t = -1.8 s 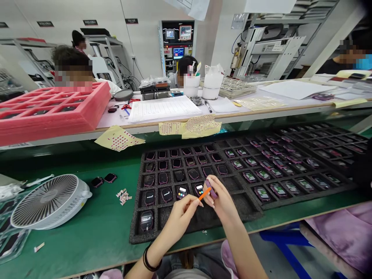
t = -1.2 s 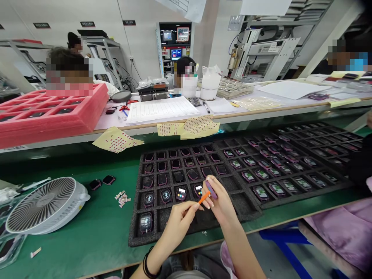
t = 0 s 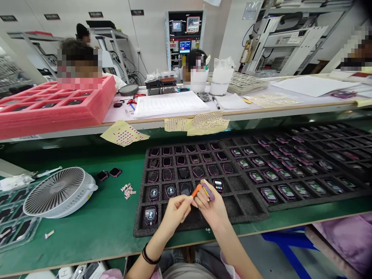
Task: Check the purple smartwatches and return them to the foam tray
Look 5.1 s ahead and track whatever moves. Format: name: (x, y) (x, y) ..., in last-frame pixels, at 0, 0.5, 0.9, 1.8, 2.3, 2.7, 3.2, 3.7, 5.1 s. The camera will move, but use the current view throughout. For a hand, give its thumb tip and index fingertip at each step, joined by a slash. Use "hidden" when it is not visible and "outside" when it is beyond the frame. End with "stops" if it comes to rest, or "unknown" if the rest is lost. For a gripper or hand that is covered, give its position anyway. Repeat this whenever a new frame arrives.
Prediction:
orange stick tool: (195, 192) (139, 186) (124, 191) (153, 200) (150, 228) (144, 223) (184, 203) (193, 201) (184, 197)
purple smartwatch: (208, 191) (229, 181) (238, 185) stops
purple smartwatch: (218, 185) (218, 185) (218, 185) (218, 185) (218, 185) (216, 186) (200, 193) (198, 194) (193, 193)
left hand: (192, 196)/(194, 209) (148, 190)/(146, 200) (126, 194)/(127, 199) (150, 208)/(157, 195) (144, 235)/(152, 228) (142, 229)/(151, 219) (185, 207)/(188, 214) (191, 203)/(192, 221) (193, 198)/(189, 209)
right hand: (204, 181)/(206, 191) (224, 178)/(226, 176) (233, 182)/(233, 181) (169, 208)/(165, 200) (220, 185)/(225, 185) (213, 185)/(219, 188) (198, 184)/(197, 183) (194, 184)/(196, 189) (190, 191)/(190, 190)

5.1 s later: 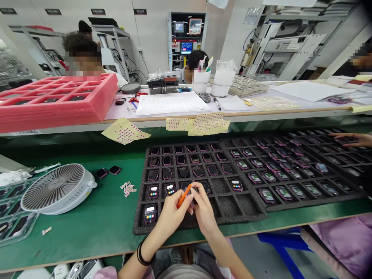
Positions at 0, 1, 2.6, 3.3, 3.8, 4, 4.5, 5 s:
orange stick tool: (184, 195) (178, 195) (152, 189) (149, 186) (187, 195) (189, 195) (187, 196) (184, 193)
purple smartwatch: (194, 191) (218, 186) stops
purple smartwatch: (184, 189) (184, 189) (184, 189) (184, 188) (193, 189) (194, 190) (193, 193) (191, 192)
left hand: (193, 196)/(190, 207) (175, 197)/(176, 203) (159, 188)/(155, 199) (149, 188)/(151, 186) (187, 194)/(188, 207) (188, 195)/(189, 208) (187, 197)/(188, 211) (185, 193)/(185, 206)
right hand: (191, 189)/(190, 188) (196, 183)/(198, 180) unknown

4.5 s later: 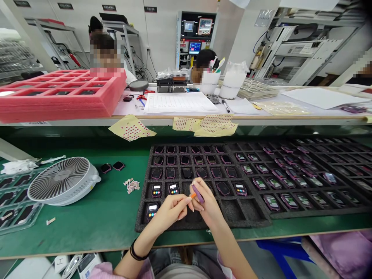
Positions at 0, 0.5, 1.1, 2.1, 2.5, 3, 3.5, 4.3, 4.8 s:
orange stick tool: (192, 197) (189, 193) (137, 184) (131, 189) (137, 191) (149, 194) (180, 191) (181, 196) (166, 195)
purple smartwatch: (198, 194) (196, 193) (192, 184) (190, 191) stops
purple smartwatch: (173, 189) (173, 189) (173, 189) (173, 189) (171, 191) (167, 189) (186, 187) (184, 192) (173, 195)
left hand: (192, 198)/(192, 212) (190, 194)/(189, 207) (145, 182)/(141, 191) (135, 186)/(134, 182) (139, 191)/(143, 188) (152, 192)/(155, 195) (178, 193)/(180, 205) (178, 197)/(180, 212) (173, 191)/(169, 202)
right hand: (194, 183)/(195, 187) (193, 183)/(192, 183) (190, 183)/(187, 182) (214, 195)/(215, 181) (174, 189)/(175, 191) (169, 189)/(164, 182) (184, 176)/(185, 180) (183, 181)/(179, 181) (174, 185)/(173, 183)

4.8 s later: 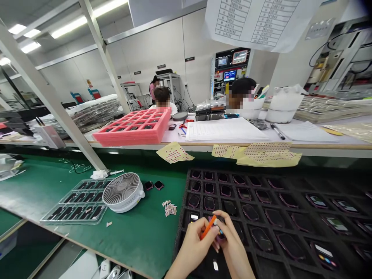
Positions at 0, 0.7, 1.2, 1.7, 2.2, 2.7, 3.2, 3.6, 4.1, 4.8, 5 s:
orange stick tool: (208, 227) (165, 211) (154, 211) (156, 216) (170, 212) (213, 224) (211, 222) (201, 215) (166, 211) (166, 219) (177, 217)
purple smartwatch: (219, 229) (210, 225) (212, 225) stops
purple smartwatch: (194, 220) (194, 220) (195, 222) (193, 222) (194, 222) (219, 222) (217, 220) (212, 221) (200, 212) (194, 219) (194, 219)
left hand: (217, 224)/(212, 238) (167, 211)/(167, 213) (157, 211)/(158, 213) (159, 213)/(162, 217) (172, 215)/(177, 217) (211, 225)/(214, 241) (210, 223)/(213, 241) (205, 217)/(204, 231) (172, 209)/(167, 221) (173, 218)/(173, 222) (185, 222)/(183, 220)
right hand: (217, 217)/(215, 214) (208, 221)/(206, 216) (194, 219)/(197, 218) (191, 221)/(192, 219) (190, 223)/(190, 220) (215, 207)/(217, 216) (212, 207)/(210, 208) (208, 208)/(207, 211) (199, 212)/(198, 208) (189, 236)/(192, 231) (187, 242)/(189, 235)

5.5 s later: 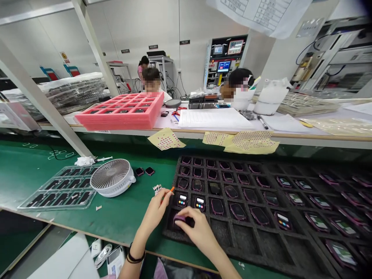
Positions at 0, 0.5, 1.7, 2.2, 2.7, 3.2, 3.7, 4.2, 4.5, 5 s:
orange stick tool: (170, 191) (206, 212) (201, 212) (200, 211) (199, 213) (198, 212) (183, 207) (161, 189) (160, 188) (151, 196)
purple smartwatch: (181, 220) (212, 204) (197, 205) (206, 208) (205, 211) (205, 211) (194, 210) (181, 224) (178, 224) (178, 227)
left hand: (172, 193)/(175, 197) (206, 210)/(206, 229) (202, 210)/(201, 228) (200, 210)/(199, 227) (199, 211)/(198, 227) (200, 211)/(199, 228) (192, 204)/(188, 213) (165, 189)/(163, 194) (153, 184)/(154, 180) (100, 184)/(93, 187)
right hand: (179, 218)/(179, 216) (208, 193)/(208, 198) (195, 199)/(196, 202) (202, 195)/(204, 204) (201, 198)/(200, 200) (200, 199)/(201, 205) (193, 204)/(192, 203) (179, 221)/(174, 219) (177, 226)/(172, 215) (174, 229)/(171, 219)

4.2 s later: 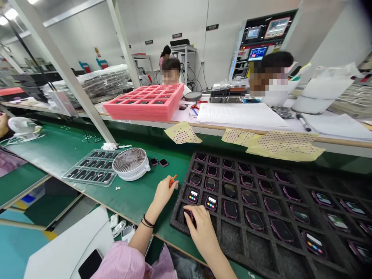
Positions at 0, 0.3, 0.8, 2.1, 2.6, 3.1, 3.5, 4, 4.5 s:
orange stick tool: (172, 181) (172, 179) (162, 185) stops
left hand: (176, 181)/(174, 186) (166, 175)/(166, 171) (120, 167)/(114, 169) (121, 165)/(117, 163) (116, 159)/(117, 162) (115, 153)/(123, 156) (119, 159)/(124, 157) (121, 168)/(124, 161) unknown
right hand: (187, 214)/(183, 210) (184, 218)/(181, 206) (182, 220)/(180, 210) (153, 176)/(148, 167) (140, 178)/(142, 159) (137, 180)/(141, 159) (135, 172)/(139, 151) (107, 176)/(101, 169) (100, 171)/(109, 167)

